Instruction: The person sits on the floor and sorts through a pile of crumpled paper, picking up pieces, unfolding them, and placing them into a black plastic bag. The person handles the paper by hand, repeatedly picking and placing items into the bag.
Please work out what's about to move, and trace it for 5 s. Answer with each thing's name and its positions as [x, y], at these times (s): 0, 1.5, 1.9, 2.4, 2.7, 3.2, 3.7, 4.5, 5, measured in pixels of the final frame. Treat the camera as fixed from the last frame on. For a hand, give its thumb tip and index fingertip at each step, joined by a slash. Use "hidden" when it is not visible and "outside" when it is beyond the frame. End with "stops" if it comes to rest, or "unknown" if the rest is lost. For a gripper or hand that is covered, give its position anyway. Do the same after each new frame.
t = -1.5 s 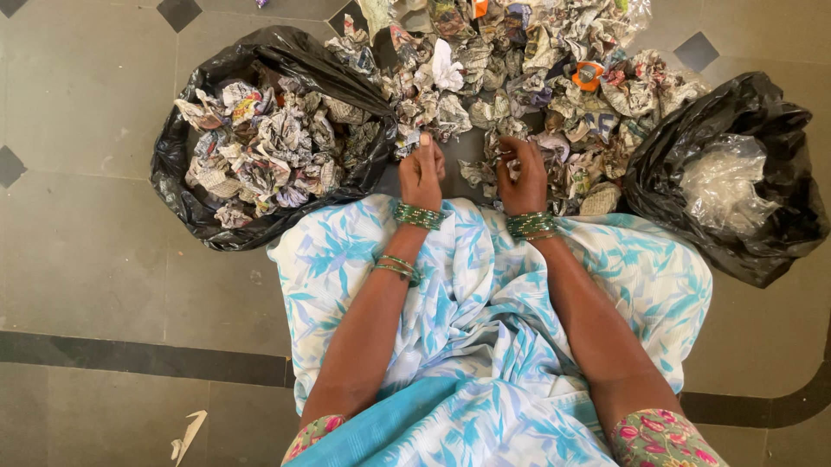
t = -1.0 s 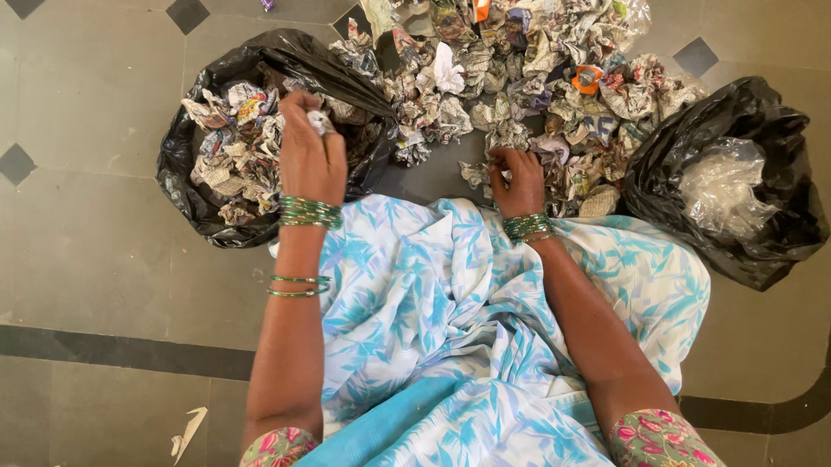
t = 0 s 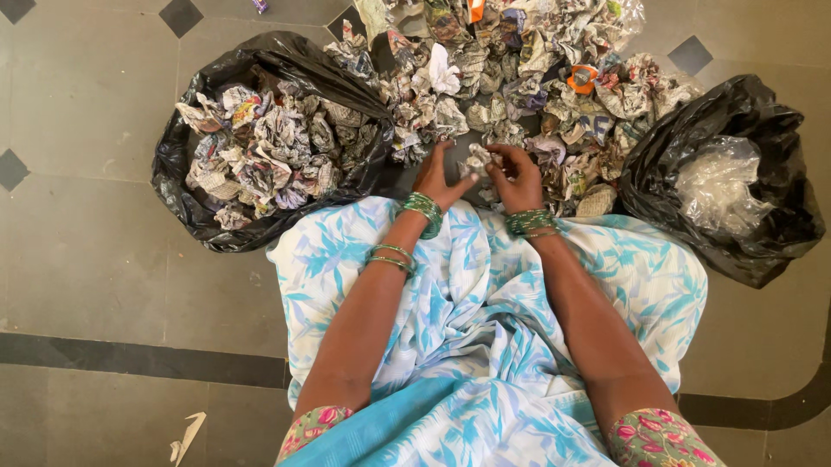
small newspaper scrap: [478, 160] [481, 155] [486, 152] [483, 153] [486, 155] [488, 148] [479, 137] [466, 154] [503, 152]
left hand: [476, 173]/[455, 138] [468, 150]/[474, 150] [453, 141]/[457, 136] [467, 144]/[461, 140] [478, 157]/[475, 149] [478, 152]/[471, 148] [455, 138]/[448, 135] [450, 153]/[449, 139] [483, 159]/[482, 149]
right hand: [489, 169]/[491, 148] [497, 158]/[503, 144] [496, 163]/[506, 154] [482, 170]/[491, 149] [488, 167]/[489, 147] [503, 165]/[500, 157] [513, 154]/[510, 138] [471, 187]/[476, 148] [500, 166]/[507, 147]

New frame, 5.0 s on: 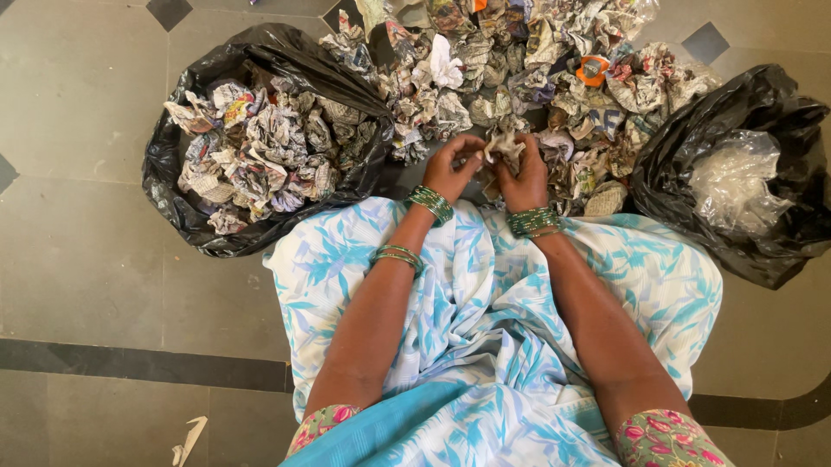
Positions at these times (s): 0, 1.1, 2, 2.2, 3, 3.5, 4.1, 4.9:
small newspaper scrap: [501, 149] [496, 152] [475, 157] [475, 164] [473, 158] [492, 159] [477, 151] [251, 159]
left hand: [481, 156]/[480, 147] [479, 161]/[478, 151] [473, 152]/[463, 138] [469, 149]/[456, 129] [483, 160]/[480, 133] [491, 165]/[492, 146] [472, 145]/[476, 147] [270, 159]/[253, 151]
right hand: [498, 163]/[505, 144] [507, 155]/[516, 149] [483, 170]/[477, 136] [473, 175]/[474, 142] [480, 175]/[480, 144] [499, 154]/[500, 147] [494, 158]/[485, 132] [511, 155]/[511, 125]

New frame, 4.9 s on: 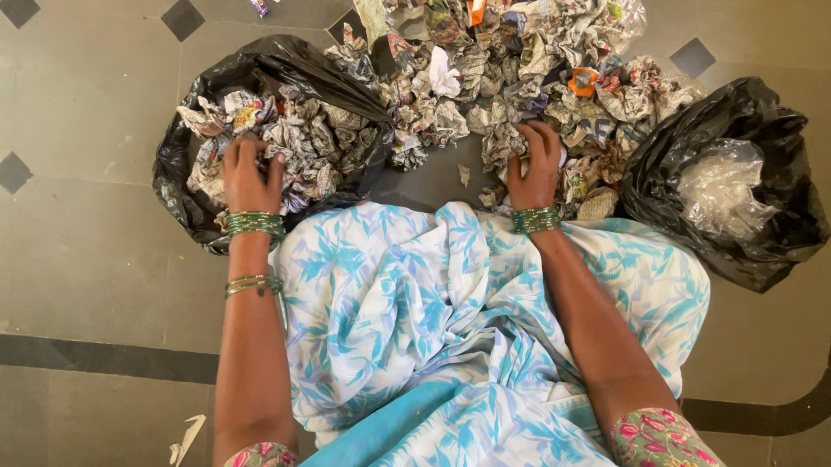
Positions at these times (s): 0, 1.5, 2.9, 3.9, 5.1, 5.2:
newspaper scrap with purple print: [519, 143] [487, 173] [483, 171] [495, 158] stops
left hand: [278, 156]/[262, 147] [483, 193]/[474, 168] [457, 138]/[454, 147] [480, 159]/[479, 149] [459, 145]/[458, 134] [456, 146]/[456, 135]
right hand: [516, 157]/[518, 128] [493, 180]/[500, 159] [499, 173]/[500, 159] [512, 160]/[506, 164] [524, 151]/[528, 165] [526, 149]/[529, 164]

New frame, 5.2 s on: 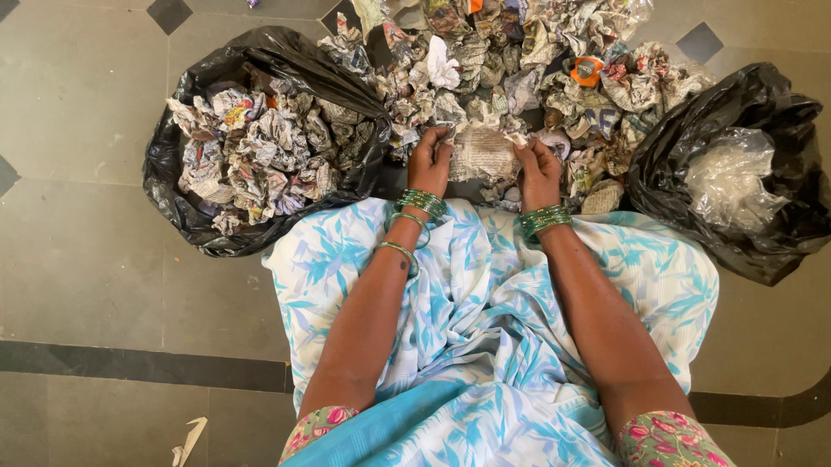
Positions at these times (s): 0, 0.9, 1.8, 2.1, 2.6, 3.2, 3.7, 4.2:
newspaper scrap with purple print: [483, 153] [484, 149] [484, 162] [487, 171] [483, 160] [476, 160] [489, 161] [518, 166]
left hand: [450, 144]/[450, 133] [449, 134]/[448, 140] [481, 153]/[472, 132] [480, 166]/[469, 158] [473, 149]/[478, 150] [477, 160]/[474, 143] [489, 167]/[485, 142] [481, 155]/[482, 143]
right hand: [520, 145]/[524, 160] [526, 144]/[521, 152] [489, 166]/[488, 149] [496, 164]/[497, 153] [489, 159]/[496, 146] [486, 177]/[479, 150] [495, 173]/[490, 147] [508, 153]/[508, 179]

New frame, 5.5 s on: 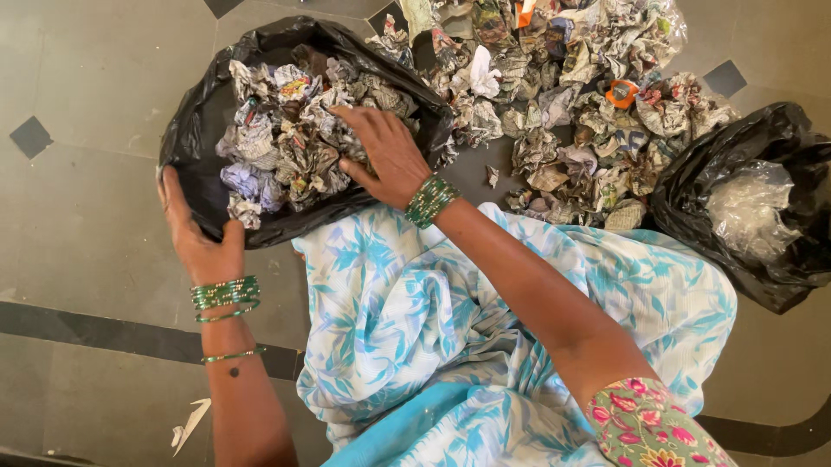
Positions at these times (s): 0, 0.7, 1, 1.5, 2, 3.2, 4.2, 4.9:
large crumpled newspaper sheet with red print: [666, 106] [666, 106] [666, 106] [666, 106] [666, 106] [516, 145] [515, 148] [512, 151]
black plastic bag of crumpled paper: [299, 132] [289, 149] [291, 146] [307, 140] [328, 148] stops
left hand: [229, 223]/[168, 168] [264, 255]/[201, 209] [273, 239]/[211, 188] [275, 249]/[210, 210] [416, 189]/[400, 152] [509, 161]/[515, 157] [514, 162]/[513, 155] [514, 158]/[508, 152]
right hand: [344, 163]/[336, 107] [395, 148]/[368, 119] [425, 139]/[407, 101] [437, 127]/[426, 78] [574, 148]/[575, 120] [527, 201]/[531, 183] [543, 172]/[572, 149] [539, 173]/[548, 163]

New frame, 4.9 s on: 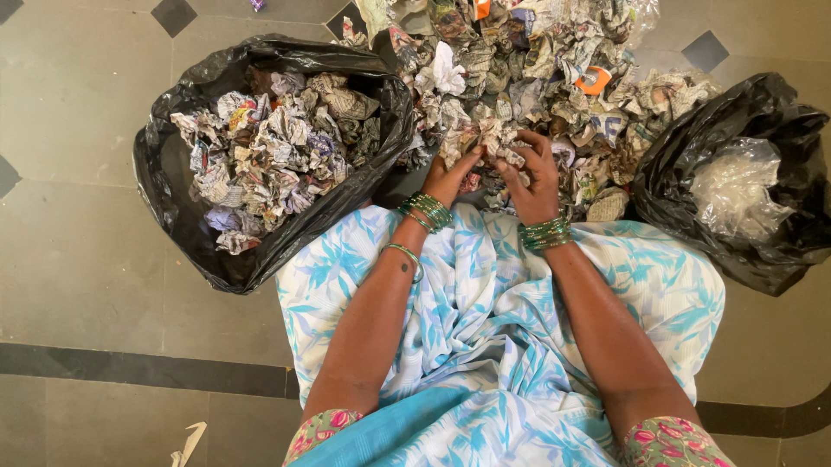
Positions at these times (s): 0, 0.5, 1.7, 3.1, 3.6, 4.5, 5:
left hand: [478, 149]/[475, 144] [460, 144]/[454, 145] [457, 140]/[449, 141] [442, 146]/[434, 154] [450, 148]/[444, 148] [445, 146]/[441, 138] [460, 149]/[444, 148]
right hand: [502, 161]/[510, 151] [520, 165]/[521, 146] [484, 171]/[497, 133] [485, 189]/[483, 184] [486, 175]/[491, 153] [511, 166]/[522, 160] [530, 120]/[537, 133]

